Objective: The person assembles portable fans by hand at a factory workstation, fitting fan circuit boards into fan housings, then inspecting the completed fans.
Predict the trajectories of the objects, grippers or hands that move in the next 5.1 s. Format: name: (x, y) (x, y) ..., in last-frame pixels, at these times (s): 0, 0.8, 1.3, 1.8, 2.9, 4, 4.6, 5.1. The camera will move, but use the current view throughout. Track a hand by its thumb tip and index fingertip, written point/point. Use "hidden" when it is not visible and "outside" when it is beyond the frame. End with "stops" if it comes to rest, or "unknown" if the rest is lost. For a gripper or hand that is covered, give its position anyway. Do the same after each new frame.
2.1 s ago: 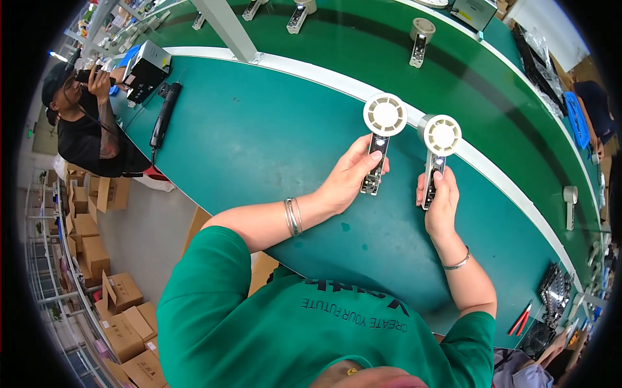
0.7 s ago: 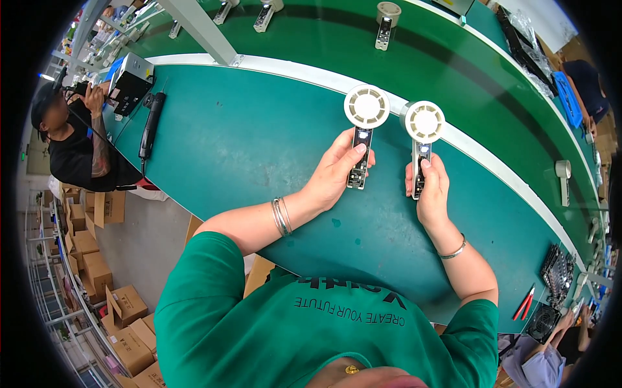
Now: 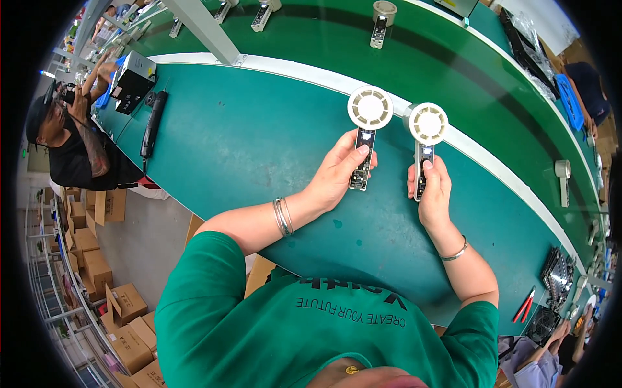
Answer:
white handheld fan: (367, 131) (371, 135) (371, 138) (75, 315) (259, 256) hidden (95, 358) hidden
white handheld fan: (426, 145) (426, 143) (427, 142) hidden (469, 249) (541, 230) hidden hidden
left hand: (365, 146)/(372, 133) (368, 153)/(379, 141) (367, 149)/(380, 140) (138, 286)/(95, 231) (256, 219)/(274, 200) (267, 180)/(277, 138) (116, 358)/(69, 315) (334, 14)/outside
right hand: (428, 161)/(416, 162) (428, 164)/(417, 161) (428, 162)/(417, 163) (558, 344)/(585, 318) (471, 276)/(467, 270) (529, 282)/(534, 258) unknown

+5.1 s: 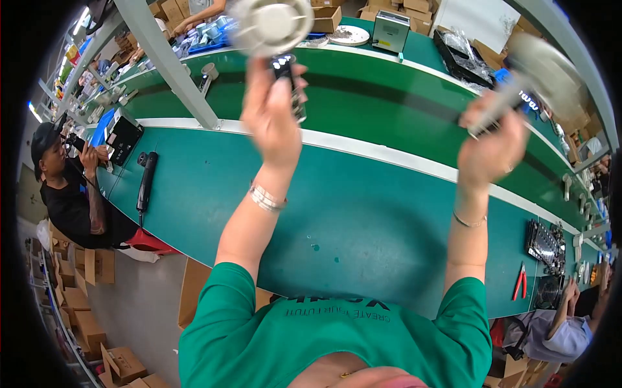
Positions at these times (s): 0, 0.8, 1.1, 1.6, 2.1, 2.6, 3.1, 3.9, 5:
white handheld fan: (279, 50) (310, 86) (296, 82) stops
white handheld fan: (525, 89) (414, 90) stops
white handheld fan: (506, 156) (506, 156) (502, 142) (489, 142) (459, 169) (463, 179) (443, 184) (405, 177) (400, 177)
left hand: (275, 89)/(266, 63) (299, 86)/(297, 90) (303, 116)/(302, 107) (265, 142)/(396, 121) outside/(559, 261) (546, 334)/(582, 145) (349, 160)/(371, 172) (341, 168)/(354, 177) (348, 170)/(363, 180)
right hand: (508, 111)/(487, 105) (422, 99)/(426, 102) (500, 149)/(507, 152) (475, 159)/(480, 157) (438, 187)/(440, 181) (444, 182)/(436, 189) (418, 188)/(411, 194) (387, 189)/(383, 191) (401, 190)/(395, 184)

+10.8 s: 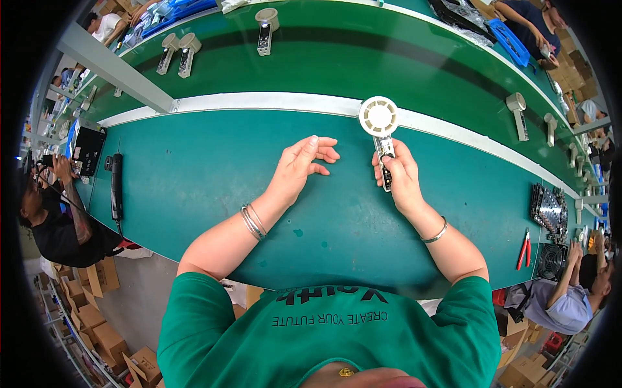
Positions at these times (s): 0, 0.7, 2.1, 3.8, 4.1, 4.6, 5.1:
white handheld fan: (382, 138) (406, 132) (413, 192) (547, 383) (579, 185) (346, 23) (337, 32)
right hand: (386, 158)/(379, 143) (405, 160)/(398, 141) (421, 218)/(413, 198) (541, 357)/(570, 343) (516, 182)/(538, 154) (349, 31)/(350, 33) (416, 49)/(426, 51)

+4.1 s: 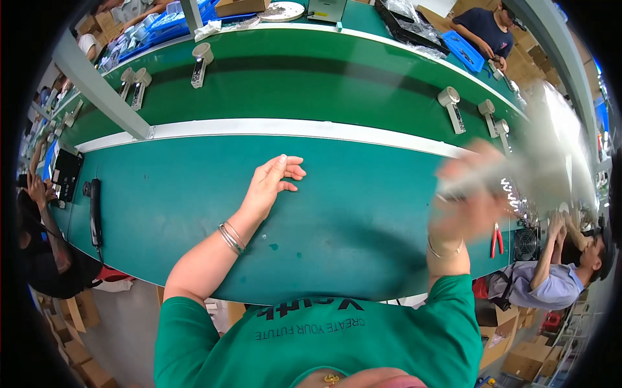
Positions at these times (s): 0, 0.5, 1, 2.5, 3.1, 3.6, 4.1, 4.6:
white handheld fan: (530, 165) (304, 50) (294, 59) stops
white handheld fan: (452, 108) (452, 108) (452, 108) (384, 124) (375, 127) (297, 154) stops
white handheld fan: (489, 116) (489, 116) (489, 116) (484, 112) (444, 109) (359, 148) (342, 148) (343, 147)
left hand: (285, 155)/(303, 162) (279, 158)/(297, 165) (281, 158)/(296, 163) (373, 133)/(378, 132) (371, 136)/(373, 136) (295, 163)/(300, 160) (293, 167)/(295, 157) (297, 170)/(295, 158)
right hand: (463, 174)/(480, 145) (307, 58)/(308, 60) (370, 70)/(379, 71) (476, 118)/(482, 122) (448, 119)/(432, 125) (362, 155)/(352, 162) (349, 161)/(341, 164) (352, 159)/(345, 167)

